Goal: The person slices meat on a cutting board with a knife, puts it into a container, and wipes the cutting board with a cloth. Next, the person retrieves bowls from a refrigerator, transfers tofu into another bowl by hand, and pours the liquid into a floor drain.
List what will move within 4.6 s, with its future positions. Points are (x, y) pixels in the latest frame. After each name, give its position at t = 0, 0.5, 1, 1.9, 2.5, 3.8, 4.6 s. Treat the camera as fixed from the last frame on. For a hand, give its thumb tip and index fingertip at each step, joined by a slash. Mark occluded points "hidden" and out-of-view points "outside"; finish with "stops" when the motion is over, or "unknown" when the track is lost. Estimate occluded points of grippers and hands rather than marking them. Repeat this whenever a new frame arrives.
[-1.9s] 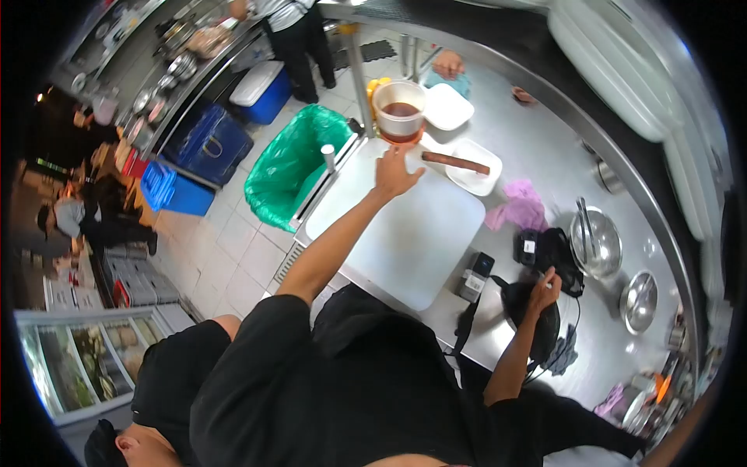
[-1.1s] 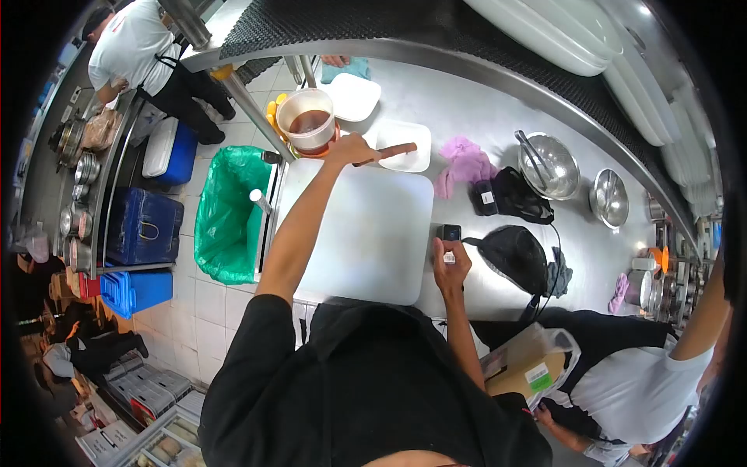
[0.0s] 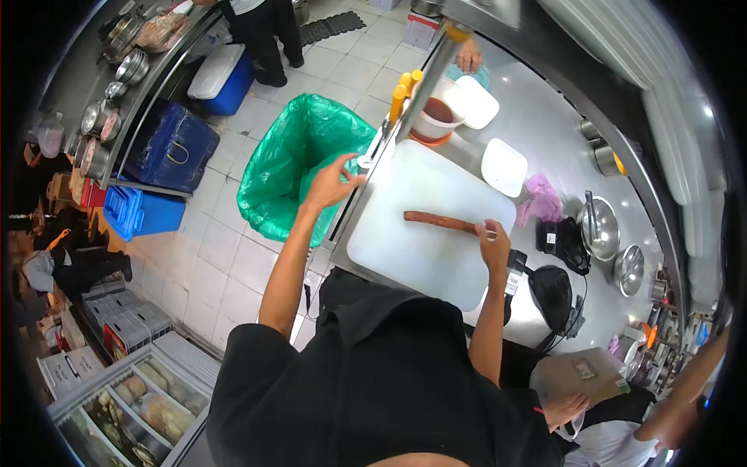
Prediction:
steel cleaver: (365, 162) (350, 153) (370, 216) (417, 205) (386, 228) (377, 215) (371, 214)
left hand: (366, 177)/(355, 154) (358, 178)/(347, 171) (387, 273)/(380, 224) (259, 213)/(248, 187) (215, 210)/(192, 201) (454, 269)/(449, 215) (440, 235)/(442, 202)
right hand: (479, 223)/(488, 219) (391, 206)/(373, 224) (391, 208)/(366, 202) (420, 240)/(423, 224) (405, 257)/(404, 243) (421, 229)/(423, 217) (404, 257)/(406, 245)

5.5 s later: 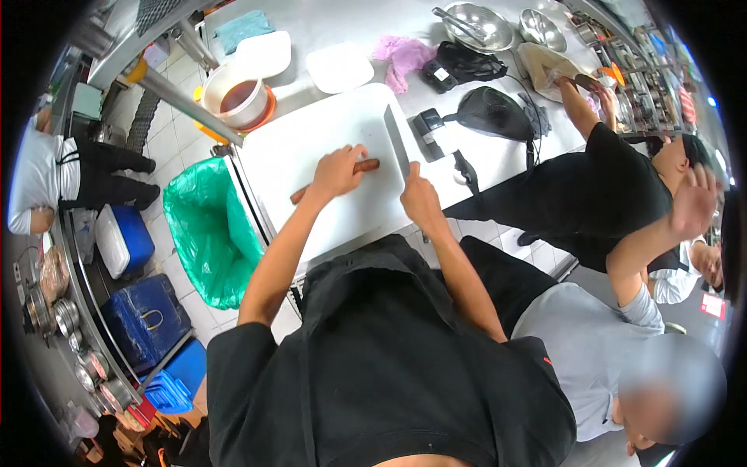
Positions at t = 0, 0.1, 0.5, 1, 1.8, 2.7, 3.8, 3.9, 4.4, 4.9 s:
steel cleaver: (398, 146) (397, 147) (388, 159) (385, 162) (372, 165) (363, 177) (357, 171) (351, 159) (352, 173) (339, 162)
left hand: (358, 169)/(362, 154) (358, 171)/(362, 154) (371, 165)/(373, 158) (371, 164)/(373, 157) (358, 164)/(357, 157) (346, 173)/(344, 162) (347, 173)/(341, 159) (347, 174)/(341, 162) (332, 178)/(331, 166) (334, 176)/(331, 165)
right hand: (410, 185)/(414, 169) (408, 192)/(413, 176) (400, 205)/(403, 195) (399, 209)/(401, 196) (393, 210)/(395, 195) (384, 213)/(388, 205) (375, 204)/(381, 193) (371, 191)/(377, 179) (374, 210)/(379, 202) (364, 202)/(365, 190)

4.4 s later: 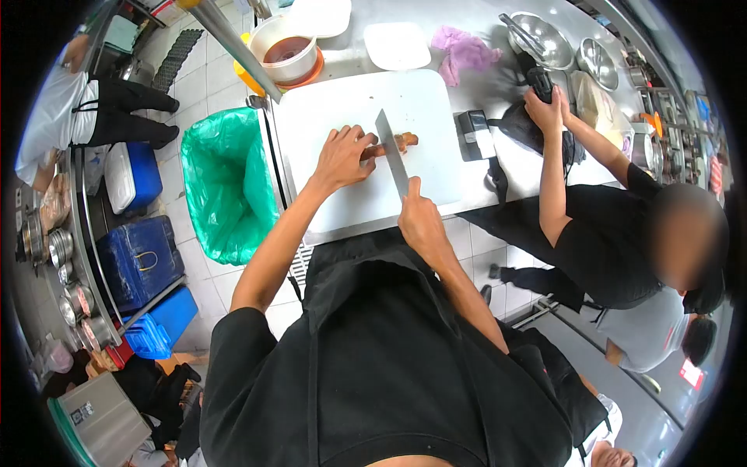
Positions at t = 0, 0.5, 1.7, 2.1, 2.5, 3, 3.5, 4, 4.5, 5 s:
steel cleaver: (392, 154) (381, 140) (382, 168) (376, 152) (374, 152) (407, 154) (364, 165) (360, 161) (351, 149) (352, 147)
left hand: (370, 154)/(371, 142) (371, 153)/(370, 141) (363, 154)/(363, 148) (365, 156)/(365, 150) (354, 148)/(348, 143) (321, 167)/(312, 158) (346, 163)/(345, 155) (346, 158)/(345, 150) (347, 161)/(344, 152) (253, 181)/(263, 209)
right hand: (406, 197)/(414, 190) (397, 186)/(401, 175) (398, 213)/(404, 202) (395, 197)/(398, 181) (391, 193)/(395, 181) (418, 197)/(427, 190) (382, 211)/(386, 199) (384, 209)/(384, 187) (372, 199)/(374, 180) (372, 190)/(374, 172)

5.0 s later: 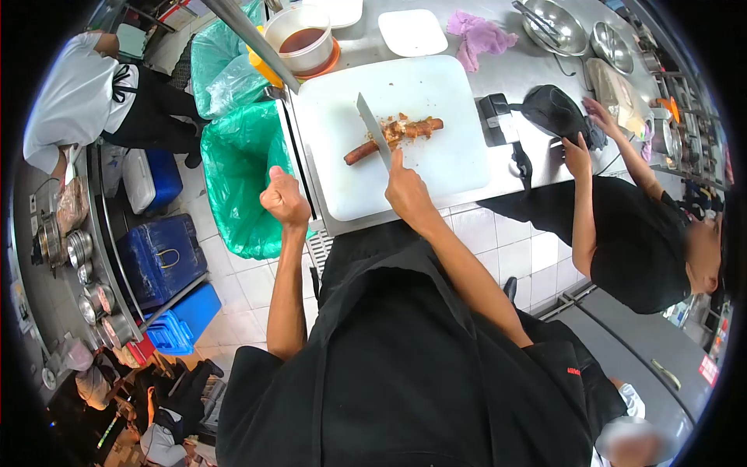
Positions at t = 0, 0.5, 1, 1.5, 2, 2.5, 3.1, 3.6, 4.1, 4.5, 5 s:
steel cleaver: (375, 133) (375, 133) (387, 156) (370, 146) (368, 147) (367, 147) (361, 134) stops
left hand: (275, 167)/(286, 196) (326, 143)/(315, 129) (354, 163)/(350, 154) (356, 153)/(353, 141) (360, 155)/(356, 144) (357, 157)/(350, 141) (352, 164)/(354, 155) (331, 150)/(340, 150) (296, 169)/(291, 152) (314, 165)/(312, 170) (343, 169)/(333, 154)
right hand: (397, 176)/(399, 158) (395, 175)/(401, 157) (406, 196)/(412, 181) (391, 186)/(397, 174) (398, 195)/(395, 176) (394, 192)/(395, 176) (383, 176)/(381, 162) (375, 172)/(381, 156) (375, 173)/(382, 155) (375, 165)/(377, 143) (377, 172)/(379, 153)

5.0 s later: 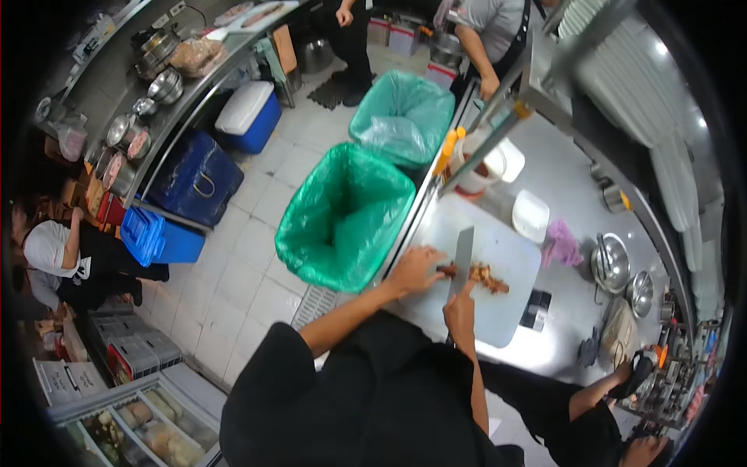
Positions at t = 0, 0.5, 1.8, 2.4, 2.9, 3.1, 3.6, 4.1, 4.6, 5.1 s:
steel cleaver: (462, 259) (459, 276) (462, 274) (455, 273) (457, 265) (458, 268) (452, 265) (451, 274) (458, 260) (420, 225)
left hand: (442, 273)/(444, 259) (441, 272)/(440, 262) (435, 265)/(441, 256) (443, 272)/(446, 262) (444, 271)/(447, 262) (445, 270)/(447, 263) (444, 273)/(445, 263) (501, 275)/(503, 262) (381, 201)/(380, 203) (336, 220)/(330, 213)
right hand: (456, 292)/(467, 281) (451, 306)/(465, 297) (457, 305)/(470, 298) (450, 309)/(459, 304) (452, 306)/(460, 295) (452, 303)/(462, 297) (445, 307)/(454, 296) (438, 312)/(449, 297) (456, 290)/(468, 279) (398, 244)/(417, 239)

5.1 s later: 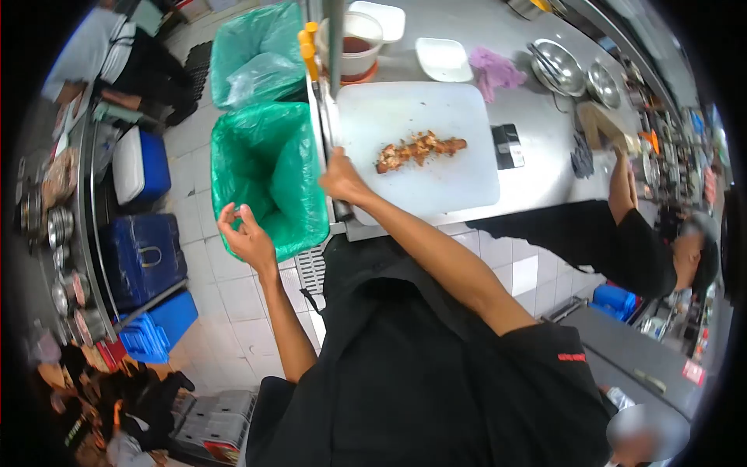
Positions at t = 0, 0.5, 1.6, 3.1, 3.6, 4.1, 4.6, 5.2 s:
brown fried meat roll: (418, 149) (418, 149) (414, 152) (424, 136) (440, 144) (440, 144) (428, 148) (434, 149)
handful of chopped meat pieces: hidden hidden (410, 152) (419, 128) (444, 62) (446, 66) (446, 66) hidden
left hand: (243, 205)/(233, 203) (379, 107)/(369, 92) (407, 164)/(401, 145) (411, 135)/(407, 122) (437, 66)/(438, 55) (445, 55)/(439, 42) (393, 173)/(380, 157) (436, 50)/(430, 43)
right hand: (321, 174)/(338, 155) (325, 155)/(330, 144) (423, 150)/(415, 140) (427, 126)/(425, 116) (449, 63)/(451, 56) (482, 73)/(485, 55) (437, 151)/(440, 137) (451, 54)/(452, 51)

